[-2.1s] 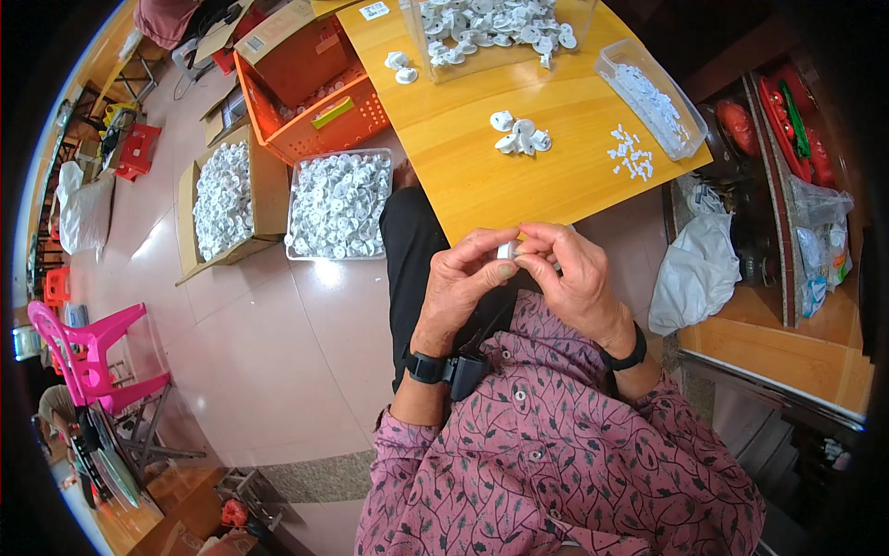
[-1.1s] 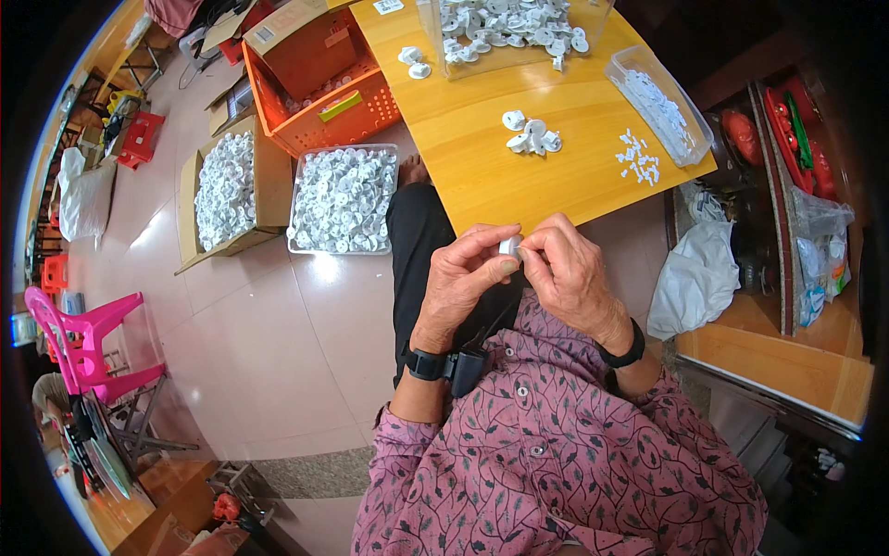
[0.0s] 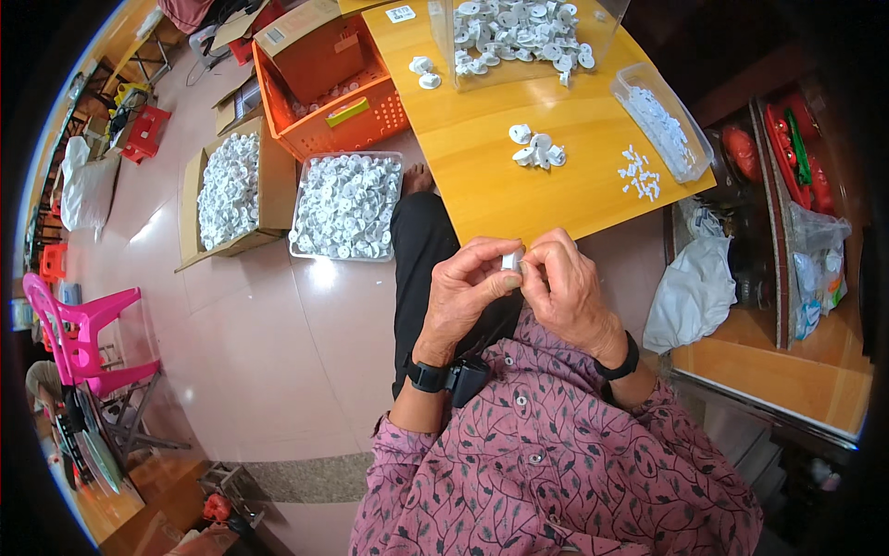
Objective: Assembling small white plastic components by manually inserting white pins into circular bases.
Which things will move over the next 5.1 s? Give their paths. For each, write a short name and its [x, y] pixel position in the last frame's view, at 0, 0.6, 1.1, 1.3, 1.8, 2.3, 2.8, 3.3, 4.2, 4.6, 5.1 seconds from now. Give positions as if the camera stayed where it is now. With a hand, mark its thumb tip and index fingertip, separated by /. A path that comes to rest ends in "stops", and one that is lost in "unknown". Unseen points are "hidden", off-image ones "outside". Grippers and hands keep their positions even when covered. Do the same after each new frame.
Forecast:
white circular plastic base: [511, 260] [506, 254] [507, 256] [503, 254] [503, 258] [494, 259] [469, 257] [462, 291] [491, 328] [482, 331] [462, 339]
left hand: [518, 279]/[515, 249] [507, 269]/[508, 241] [509, 267]/[511, 242] [505, 266]/[506, 240] [506, 268]/[507, 243] [484, 262]/[492, 237] [459, 260]/[463, 238] [335, 256]/[341, 248] [402, 255]/[400, 254] [398, 260]/[404, 263] [400, 261]/[404, 260]
right hand: [527, 267]/[535, 262] [525, 266]/[530, 257] [526, 262]/[527, 256] [523, 263]/[525, 256] [520, 262]/[523, 255] [509, 262]/[514, 254] [477, 275]/[484, 237] [463, 306]/[461, 278] [495, 340]/[491, 317] [486, 344]/[484, 322] [467, 353]/[461, 330]

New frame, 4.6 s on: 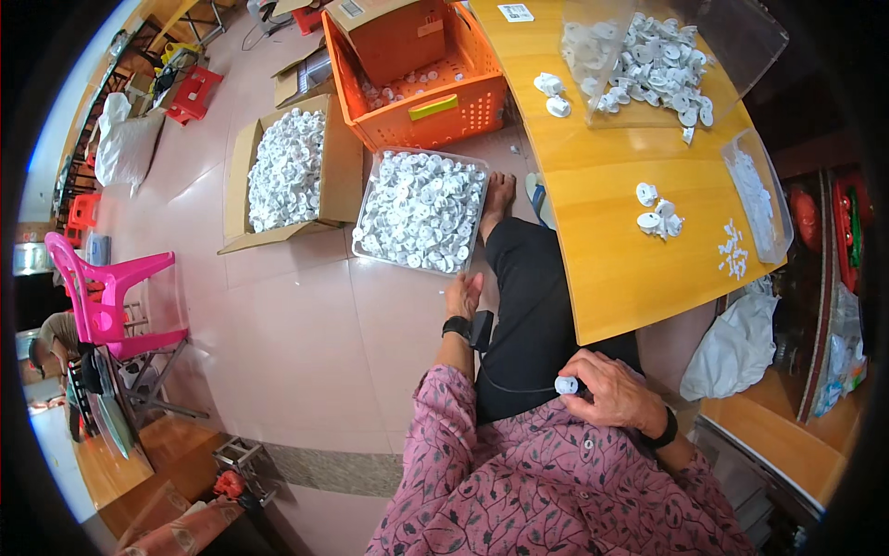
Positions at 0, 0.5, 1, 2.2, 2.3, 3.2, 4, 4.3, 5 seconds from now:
white circular plastic base: [565, 385] [547, 392] [539, 387] [455, 277] [450, 270] hidden hidden hidden hidden
clear square tray of white parts: [422, 210] [420, 209] [415, 220] [410, 232] stops
white circular plastic base: [672, 225] [672, 225] [672, 225] [672, 225] [672, 225] [672, 225] [672, 225] [676, 227] [656, 257]
left hand: [464, 271]/[470, 274] [465, 271]/[470, 271] [439, 288]/[444, 289] [453, 276]/[460, 266] [446, 268]/[453, 261] [422, 235]/[418, 236] [534, 269]/[543, 255] [559, 279]/[568, 264] [611, 247]/[606, 231]
right hand: [567, 399]/[569, 377] [548, 406]/[547, 384] [540, 404]/[540, 379] [520, 363]/[514, 327] [524, 371]/[518, 339] [575, 372]/[570, 360] [665, 311]/[665, 290] [677, 241]/[679, 216] [656, 260]/[659, 249]

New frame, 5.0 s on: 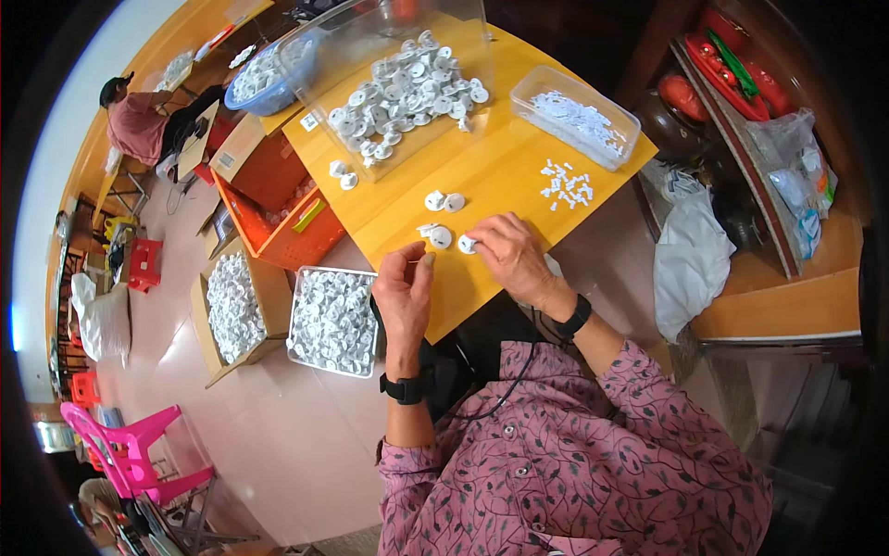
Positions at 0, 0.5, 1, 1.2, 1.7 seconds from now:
left hand: [428, 258]/[422, 249] [415, 255]/[406, 245] [423, 265]/[418, 258] [458, 263]/[451, 252] [438, 251]/[427, 238]
right hand: [480, 245]/[475, 235] [554, 227]/[553, 220] [561, 218]/[561, 207] [559, 226]/[555, 214] [570, 231]/[562, 215]

